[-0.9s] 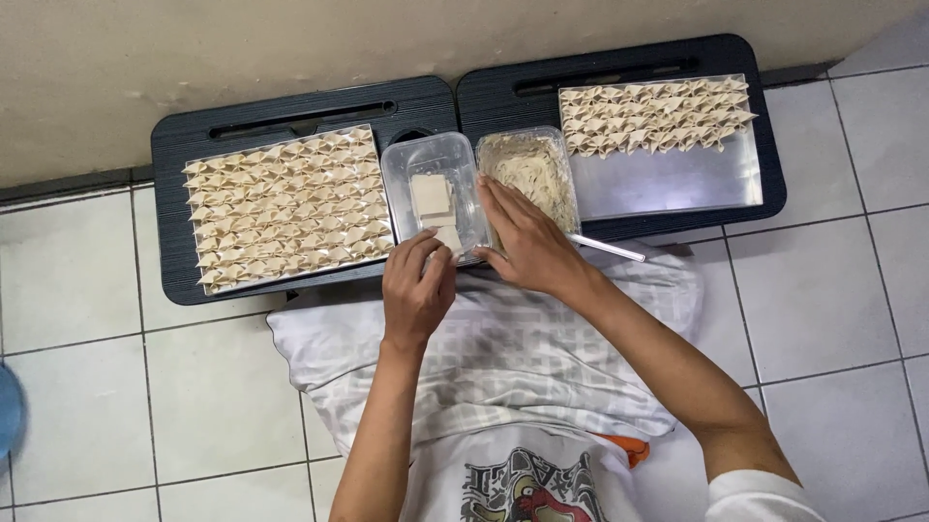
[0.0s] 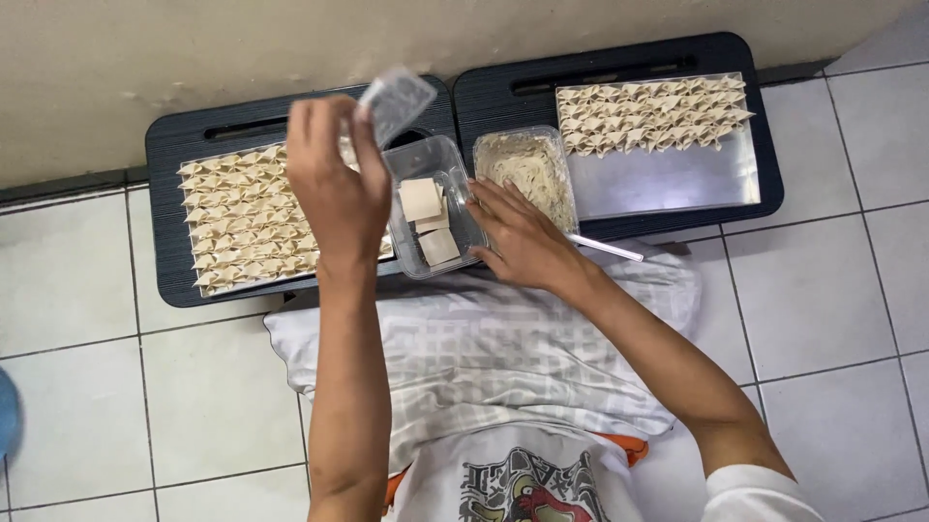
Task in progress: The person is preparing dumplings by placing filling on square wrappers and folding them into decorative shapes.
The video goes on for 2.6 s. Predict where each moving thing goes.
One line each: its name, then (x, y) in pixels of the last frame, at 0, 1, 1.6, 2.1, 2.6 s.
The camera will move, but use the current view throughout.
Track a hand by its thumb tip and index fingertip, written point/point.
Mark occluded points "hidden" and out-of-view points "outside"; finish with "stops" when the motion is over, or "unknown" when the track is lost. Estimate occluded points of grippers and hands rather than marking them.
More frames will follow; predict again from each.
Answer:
clear plastic lid: (389, 110) (307, 220) (290, 230) (285, 228) (294, 205)
small stack of square dumpling wrappers: (420, 199) hidden (430, 183) (426, 180) (438, 184)
left hand: (361, 111)/(357, 107) (234, 261)/(248, 257) (222, 274)/(236, 270) (222, 273)/(235, 267) (252, 261)/(260, 259)
right hand: (473, 251)/(469, 202) (439, 209)/(426, 183) (451, 178)/(439, 174) (445, 179)/(440, 171) (468, 183)/(448, 174)

